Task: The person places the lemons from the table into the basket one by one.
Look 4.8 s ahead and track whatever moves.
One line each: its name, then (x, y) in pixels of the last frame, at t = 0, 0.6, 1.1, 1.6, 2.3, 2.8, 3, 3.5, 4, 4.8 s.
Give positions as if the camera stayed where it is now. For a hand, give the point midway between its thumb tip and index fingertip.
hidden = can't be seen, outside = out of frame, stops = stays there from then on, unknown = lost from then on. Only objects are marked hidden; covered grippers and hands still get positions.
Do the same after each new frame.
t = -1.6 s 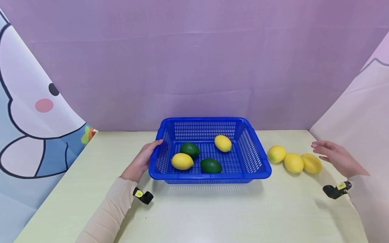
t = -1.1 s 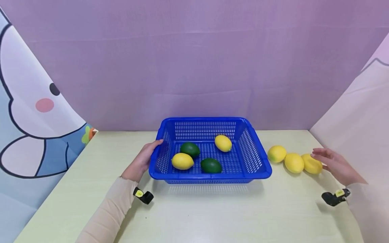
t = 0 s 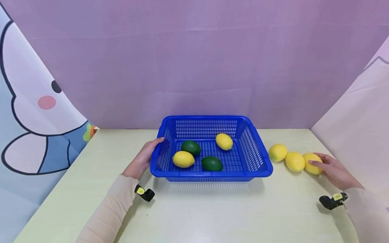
yellow lemon: (312, 163) (314, 163) (315, 162) (315, 155) (307, 145) (295, 133) (290, 128) (274, 119) (260, 118) (240, 124)
right hand: (310, 159) (311, 159) (313, 158) (315, 152) (306, 141) (294, 129) (287, 123) (272, 114) (258, 113) (237, 119)

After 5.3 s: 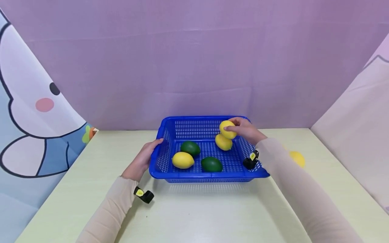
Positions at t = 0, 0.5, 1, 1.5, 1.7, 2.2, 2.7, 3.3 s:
yellow lemon: (229, 130) (219, 136) (214, 138) (212, 145) (212, 148) (212, 151) (213, 155) (214, 156)
right hand: (225, 126) (216, 132) (209, 136) (207, 143) (206, 145) (205, 150) (206, 154) (207, 154)

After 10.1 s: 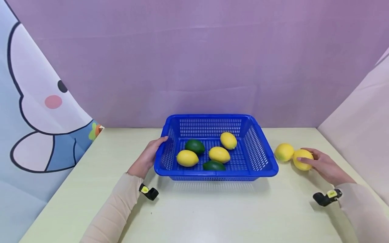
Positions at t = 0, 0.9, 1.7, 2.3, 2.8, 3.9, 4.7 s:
yellow lemon: (303, 160) (305, 154) (302, 142) (293, 132) (278, 127) (242, 126) (226, 131)
right hand: (299, 155) (302, 150) (298, 138) (289, 127) (274, 121) (237, 120) (220, 127)

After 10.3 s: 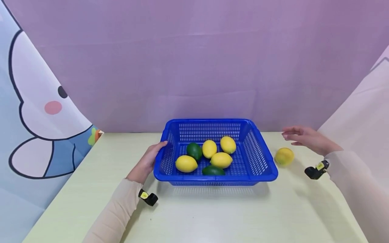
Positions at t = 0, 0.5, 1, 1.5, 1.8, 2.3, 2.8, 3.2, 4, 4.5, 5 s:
yellow lemon with green tip: (284, 157) (284, 157) (284, 157) (283, 157) (284, 157) (284, 156) (287, 153) (289, 147) (281, 138) (266, 140) (252, 144)
right hand: (284, 134) (288, 144) (287, 147) (284, 151) (282, 152) (281, 153) (285, 149) (287, 143) (281, 133) (265, 136) (251, 142)

